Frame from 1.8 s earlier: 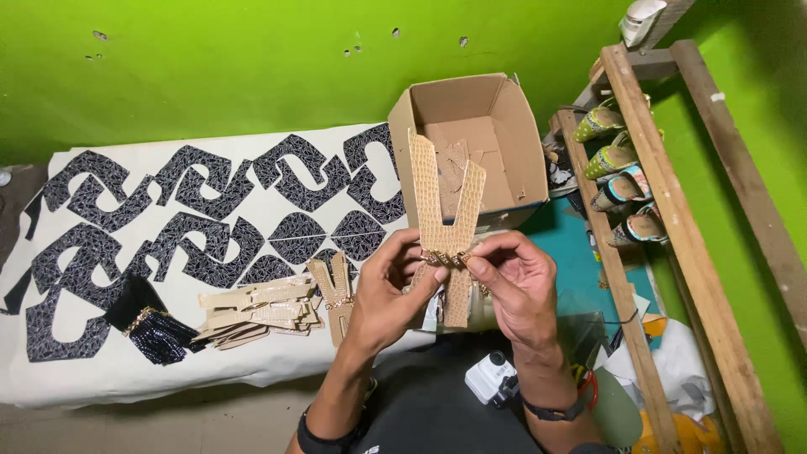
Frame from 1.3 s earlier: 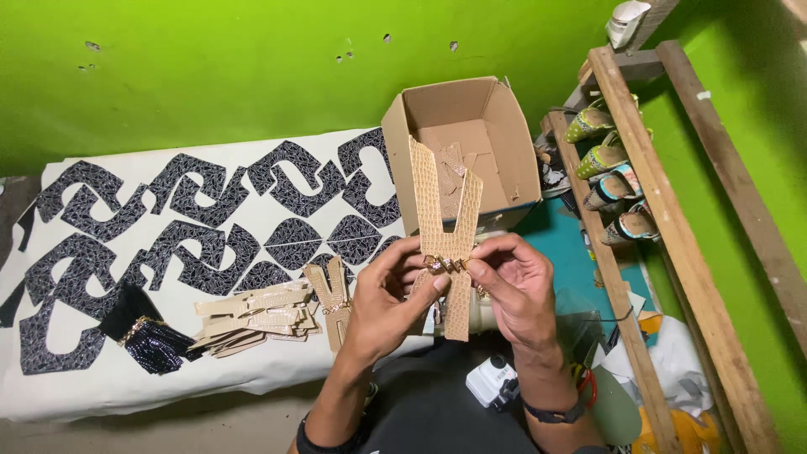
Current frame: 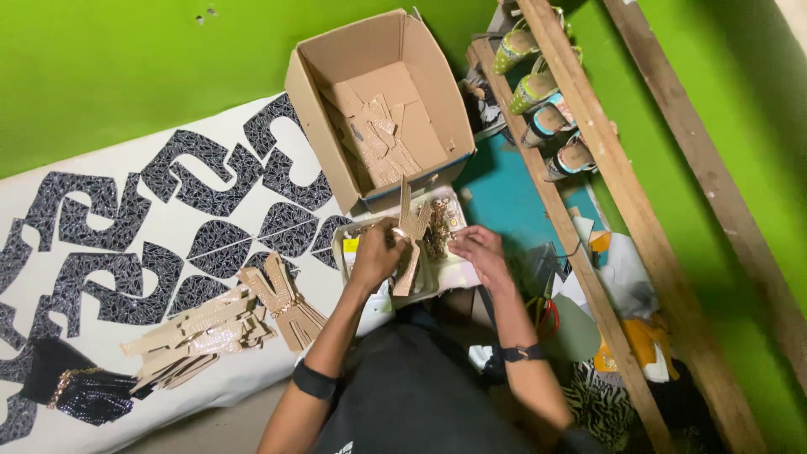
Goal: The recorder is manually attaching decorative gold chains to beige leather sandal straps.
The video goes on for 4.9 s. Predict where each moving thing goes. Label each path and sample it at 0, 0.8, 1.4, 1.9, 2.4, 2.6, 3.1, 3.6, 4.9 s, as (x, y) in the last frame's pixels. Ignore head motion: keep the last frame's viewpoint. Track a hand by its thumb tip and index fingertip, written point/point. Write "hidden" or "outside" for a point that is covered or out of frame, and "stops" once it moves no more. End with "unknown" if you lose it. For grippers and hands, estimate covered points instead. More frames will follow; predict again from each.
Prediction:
beige H-shaped sandal strap: (410, 237) (397, 235) (383, 236) (370, 229) (346, 245) (342, 250) (345, 256) (344, 259) (341, 285)
gold chain ornament: (406, 236) (397, 236) (390, 237) (372, 230) (354, 253) (349, 256) (348, 263) (347, 264) (345, 286)
left hand: (406, 240)/(399, 227) (387, 235)/(385, 239) (372, 232)/(370, 236) (362, 237)/(364, 230) (338, 264)/(333, 233) (334, 267)/(325, 234) (339, 275)/(330, 242) (339, 276)/(330, 248) (334, 293)/(329, 282)
right hand: (459, 239)/(461, 235) (400, 249)/(398, 221) (449, 242)/(442, 220) (390, 242)/(387, 227) (380, 250)/(375, 238) (376, 254)/(368, 242) (370, 260)/(380, 242) (370, 260)/(383, 242) (356, 283)/(353, 256)

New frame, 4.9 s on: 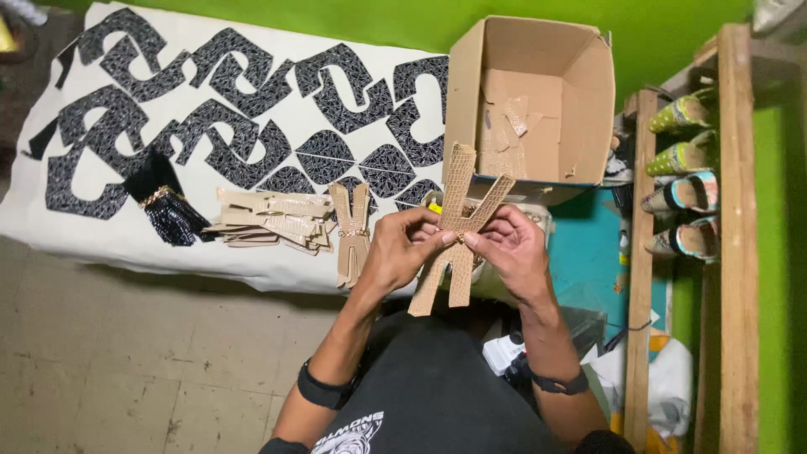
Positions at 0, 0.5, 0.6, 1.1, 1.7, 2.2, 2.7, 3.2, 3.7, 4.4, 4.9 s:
beige H-shaped sandal strap: (458, 233) (422, 270) (416, 276) (364, 249) (350, 232) (357, 243) stops
gold chain ornament: (458, 237) (423, 272) (417, 278) (364, 252) (351, 236) (354, 241) stops
beige H-shaped sandal strap: hidden hidden hidden hidden hidden hidden hidden (492, 153) (517, 127) (477, 199) (478, 226)
left hand: (450, 236)/(446, 226) (417, 276)/(413, 265) (412, 280)/(408, 277) (356, 255)/(348, 247) (353, 254)/(341, 235) (397, 228)/(401, 217) (509, 172)/(503, 162) (509, 155)/(494, 145) (508, 144)/(498, 149) (484, 209)/(481, 192) (480, 242)/(483, 229)
right hand: (471, 238)/(478, 215) (432, 272)/(432, 255) (425, 277)/(424, 267) (371, 251)/(374, 243) (355, 236)/(367, 224) (425, 231)/(435, 224) (518, 154)/(523, 149) (498, 155)/(495, 155) (522, 130)/(517, 121) (533, 261)/(528, 254) (523, 267)/(526, 256)

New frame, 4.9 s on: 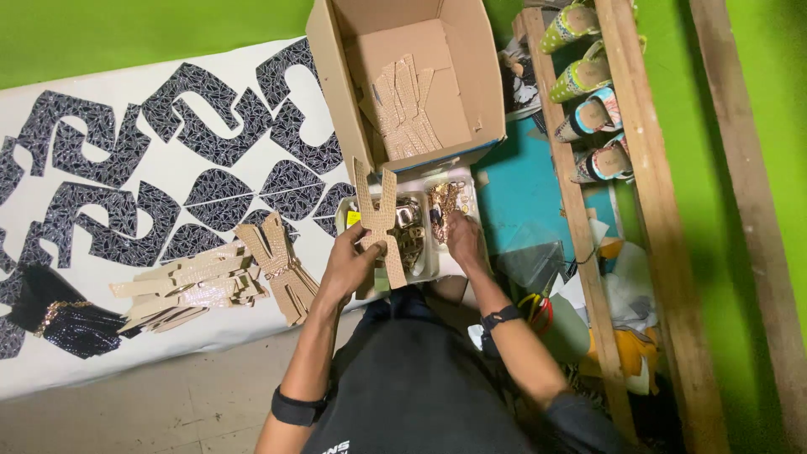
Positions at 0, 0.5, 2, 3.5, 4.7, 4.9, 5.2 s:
beige H-shaped sandal strap: (377, 227) (379, 226) (381, 210) (407, 207) (403, 248) stops
gold chain ornament: hidden hidden hidden (433, 220) (398, 260) stops
left hand: (383, 244)/(384, 226) (385, 244)/(385, 226) (382, 228)/(382, 206) (401, 234)/(393, 191) (399, 272)/(398, 242) stops
right hand: (451, 230)/(451, 217) (442, 230)/(446, 225) (448, 224)/(453, 212) (448, 234)/(447, 205) (412, 275)/(425, 261) (417, 276)/(429, 260) (419, 272)/(433, 264)

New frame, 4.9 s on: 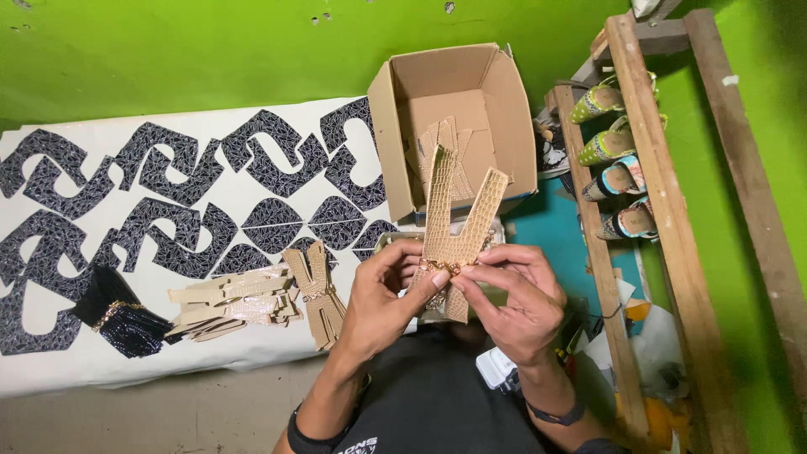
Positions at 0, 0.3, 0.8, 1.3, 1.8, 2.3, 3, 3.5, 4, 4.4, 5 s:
beige H-shaped sandal strap: (449, 256) (451, 257) (454, 261) (458, 265) (467, 261) (453, 261) (442, 277) (415, 300) (343, 296) (324, 305) (311, 281)
gold chain ornament: (445, 266) (447, 265) (451, 271) (453, 273) (450, 272) (447, 270) (444, 285) (414, 304) (347, 298) (328, 308) (314, 283)
left hand: (443, 277)/(441, 256) (443, 276)/(442, 256) (445, 280)/(443, 262) (450, 284)/(446, 268) (449, 283)/(444, 269) (439, 278)/(438, 261) (427, 290)/(426, 277) (402, 313)/(401, 301) (333, 307)/(330, 297) (316, 314)/(311, 309) (306, 297)/(298, 286)
right hand: (456, 281)/(470, 264) (459, 278)/(473, 268) (486, 273)/(492, 254) (478, 279)/(483, 246) (471, 279)/(469, 254) (474, 273)/(470, 254) (449, 294)/(453, 261) (421, 315)/(428, 265) (359, 297)/(363, 259) (334, 305)/(336, 294) (319, 281)/(325, 271)

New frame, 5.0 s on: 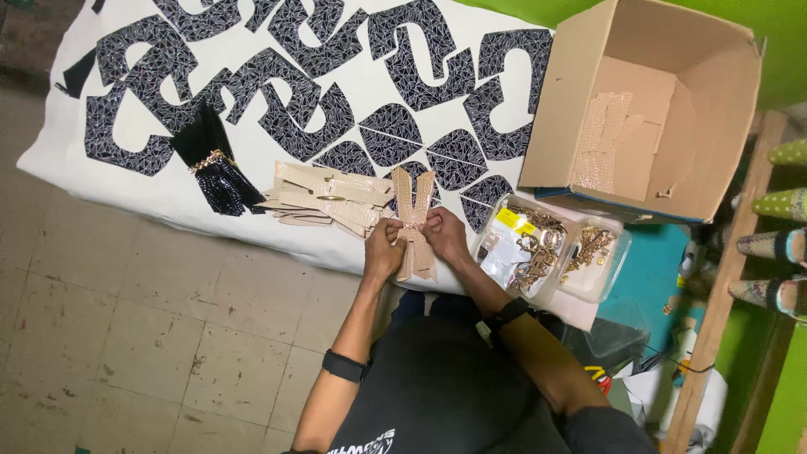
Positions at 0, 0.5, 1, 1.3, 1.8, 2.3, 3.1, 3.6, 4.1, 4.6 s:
gold chain ornament: (412, 226) (420, 233) (429, 242) stops
beige H-shaped sandal strap: hidden hidden hidden (622, 154) (573, 158) (741, 120) (593, 254) (601, 251) stops
left hand: (403, 239)/(398, 224) (448, 242)/(446, 231) (585, 229)/(584, 220) (598, 184)/(604, 166) (588, 178)/(592, 167) (623, 167)/(610, 165) (582, 260)/(582, 252) (590, 259)/(593, 248) (594, 259)/(598, 250) (595, 259)/(599, 250)
right hand: (419, 227)/(427, 218) (467, 245)/(471, 234) (612, 230)/(617, 224) (619, 190)/(614, 180) (552, 190)/(549, 188) (707, 160)/(723, 145) (602, 287)/(608, 265) (608, 269)/(614, 255) (578, 273)/(586, 264) (596, 265)/(601, 262)

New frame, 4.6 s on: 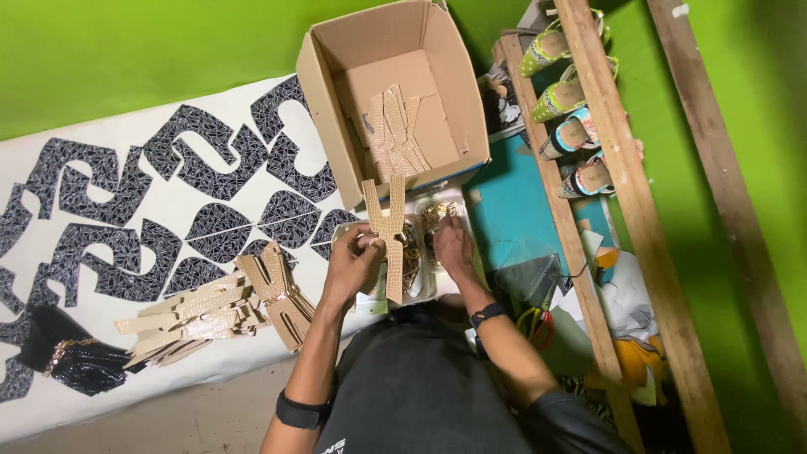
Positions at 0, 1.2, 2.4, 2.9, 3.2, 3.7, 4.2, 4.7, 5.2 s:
beige H-shaped sandal strap: (387, 231) (400, 241) (399, 260) (398, 262) (404, 268) (409, 270) (401, 282) (283, 294) (275, 298)
gold chain ornament: hidden (394, 255) (391, 272) (393, 273) (403, 276) (405, 278) (396, 291) (279, 301) (278, 302)
left hand: (380, 243)/(382, 233) (394, 267)/(392, 238) (398, 281)/(394, 259) (395, 281)/(391, 259) (398, 287)/(392, 266) (401, 292)/(394, 265) (392, 299)/(389, 282) (266, 312)/(263, 295) (261, 311)/(256, 308)
right hand: (440, 230)/(444, 226) (419, 266)/(421, 248) (418, 284)/(415, 265) (420, 284)/(421, 267) (431, 288)/(451, 248) (424, 282)/(442, 234) (414, 290)/(418, 238) (288, 298)/(286, 269) (290, 298)/(292, 290)

